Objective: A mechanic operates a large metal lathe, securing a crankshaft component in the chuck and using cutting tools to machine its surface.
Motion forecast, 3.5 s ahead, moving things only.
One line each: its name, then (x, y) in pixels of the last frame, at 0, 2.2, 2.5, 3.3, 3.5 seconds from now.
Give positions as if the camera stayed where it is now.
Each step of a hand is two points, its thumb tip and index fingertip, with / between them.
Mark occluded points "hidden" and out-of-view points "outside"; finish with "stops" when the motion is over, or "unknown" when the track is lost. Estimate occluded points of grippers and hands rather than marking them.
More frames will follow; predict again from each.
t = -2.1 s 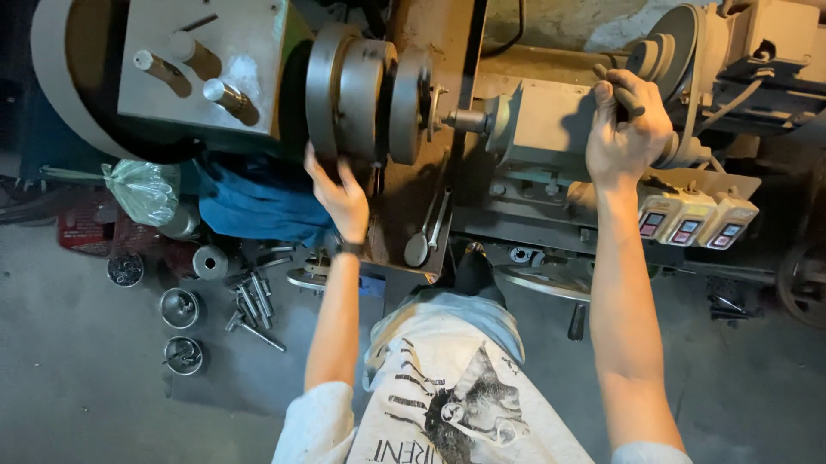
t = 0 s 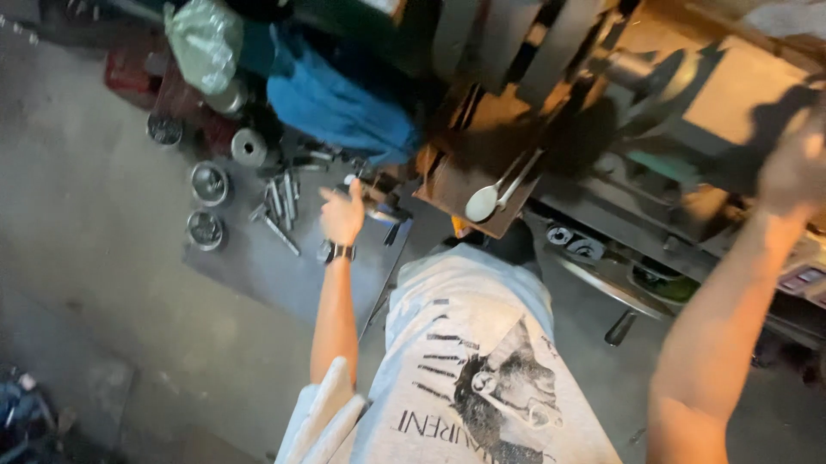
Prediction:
round metal lathe chuck: (501, 36) (501, 36) (501, 36) (511, 6) (514, 7)
small metal handwheel: (372, 206) (380, 207) (473, 241) stops
left hand: (356, 181)/(327, 191) (358, 197)/(350, 203) (434, 147)/(423, 128) (472, 57)/(446, 19) (458, 90)/(440, 63)

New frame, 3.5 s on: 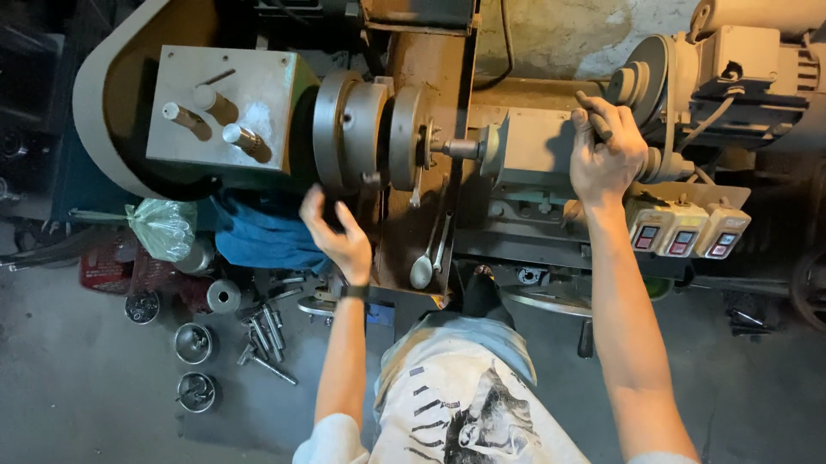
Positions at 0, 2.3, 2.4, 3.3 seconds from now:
left hand: (339, 197)/(318, 185) (318, 288)/(300, 304) (330, 247)/(316, 229) (357, 218)/(344, 206)

